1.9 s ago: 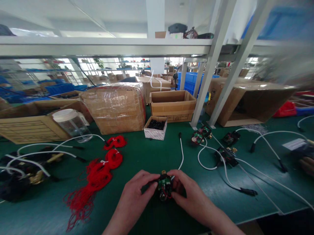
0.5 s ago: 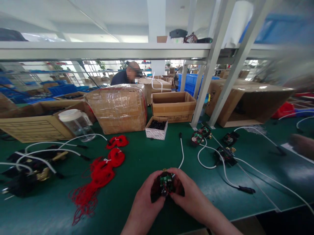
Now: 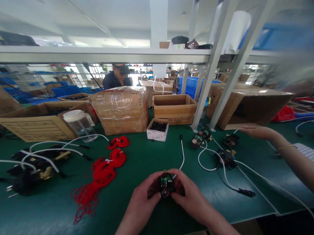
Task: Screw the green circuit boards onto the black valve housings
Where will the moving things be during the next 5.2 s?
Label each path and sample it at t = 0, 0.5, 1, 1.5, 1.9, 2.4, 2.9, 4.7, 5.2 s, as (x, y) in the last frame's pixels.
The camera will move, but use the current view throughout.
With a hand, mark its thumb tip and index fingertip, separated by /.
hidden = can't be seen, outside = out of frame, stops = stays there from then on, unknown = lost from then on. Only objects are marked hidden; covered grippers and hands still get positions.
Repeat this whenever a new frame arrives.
small black sleeve: hidden hidden hidden hidden hidden hidden hidden (165, 136) (168, 150)
left hand: (159, 196)/(165, 174) (157, 180)/(164, 173) (157, 181)/(163, 173) (157, 179)/(164, 174) (159, 179)/(166, 176) (156, 180)/(166, 176) (157, 182)/(164, 174) (162, 197)/(163, 174) (164, 198)/(166, 174)
right hand: (176, 196)/(167, 175) (175, 196)/(167, 174) (178, 196)/(168, 172) (175, 180)/(165, 174) (165, 177)/(163, 177) (164, 176)/(164, 177) (164, 176)/(163, 178) (165, 137)/(164, 137) (176, 182)/(176, 183)

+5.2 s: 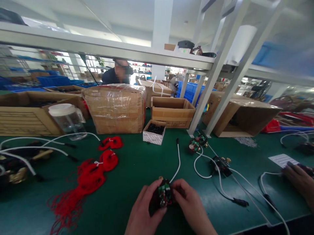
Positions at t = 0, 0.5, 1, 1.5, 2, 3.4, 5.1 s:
black valve housing with green circuit board and white cable: (165, 194) (160, 192) (161, 192) (161, 192) (161, 192) (161, 192) (180, 156)
small black sleeve: (166, 155) (168, 172) (172, 191) (178, 205) (170, 195) (166, 195) hidden
left hand: (159, 209)/(162, 181) (155, 203)/(155, 181) (156, 203)/(156, 182) (156, 203)/(156, 182) (156, 204)/(157, 182) (156, 205)/(158, 182) (179, 163)/(178, 150)
right hand: (172, 190)/(172, 192) (177, 196)/(170, 187) (173, 194)/(170, 192) (175, 194)/(174, 179) (171, 198)/(168, 194) (168, 197)/(166, 198) (192, 157)/(185, 149)

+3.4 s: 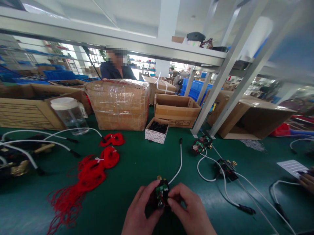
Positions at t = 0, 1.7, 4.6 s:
black valve housing with green circuit board and white cable: (162, 194) (182, 156) (200, 148)
left hand: (156, 207)/(160, 183) (182, 164)/(181, 150) unknown
right hand: (170, 200)/(168, 200) (196, 159)/(188, 149) (183, 166)/(176, 167)

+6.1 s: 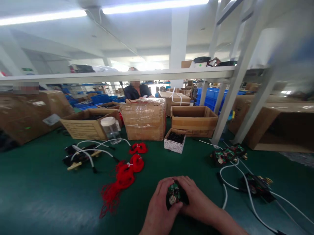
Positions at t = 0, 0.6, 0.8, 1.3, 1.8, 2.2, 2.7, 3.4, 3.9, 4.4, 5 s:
thin red wire: hidden hidden hidden (102, 193) (97, 180) (106, 171) (116, 170) (165, 196) (178, 201) (173, 190) (172, 187)
left hand: (173, 206)/(174, 183) (137, 204)/(135, 196) (100, 203)/(102, 203) (97, 194)/(102, 195) (92, 175)/(93, 177) (106, 168)/(107, 170) (118, 165)/(116, 167) (164, 194)/(160, 196) (171, 203)/(174, 209) (166, 191)/(169, 197) (165, 188)/(170, 193)
right hand: (181, 207)/(170, 182) (186, 210)/(178, 184) (189, 202)/(182, 182) (189, 197)/(185, 179) (191, 194)/(187, 178) (192, 193)/(187, 177) (173, 186)/(164, 180) (169, 201)/(166, 194) (186, 205)/(185, 207) (179, 192)/(178, 195) (178, 187)/(175, 191)

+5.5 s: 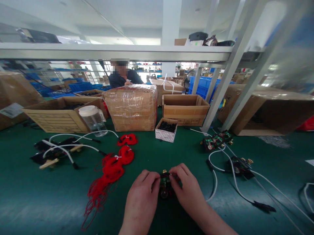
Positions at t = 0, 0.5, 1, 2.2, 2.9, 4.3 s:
left hand: (157, 179)/(161, 181) (157, 178)/(161, 181) (154, 178)/(159, 178) (159, 176)/(160, 178) (158, 178)/(159, 179) (157, 197)/(159, 178)
right hand: (173, 177)/(168, 176) (170, 176)/(167, 177) (170, 177)/(167, 176) (167, 177)/(167, 176) (170, 177)/(167, 176) (175, 195)/(166, 174)

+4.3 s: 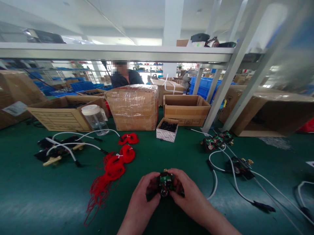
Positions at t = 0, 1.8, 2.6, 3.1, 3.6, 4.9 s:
small black sleeve: hidden (168, 125) (175, 187) (174, 186) (174, 186) (172, 186)
left hand: (158, 195)/(160, 177) (160, 202)/(162, 175) (162, 197)/(164, 175) stops
right hand: (175, 194)/(167, 173) (165, 127)/(167, 125) (177, 189)/(176, 193) (175, 188)/(176, 193) (174, 187)/(176, 193) (172, 187)/(171, 190)

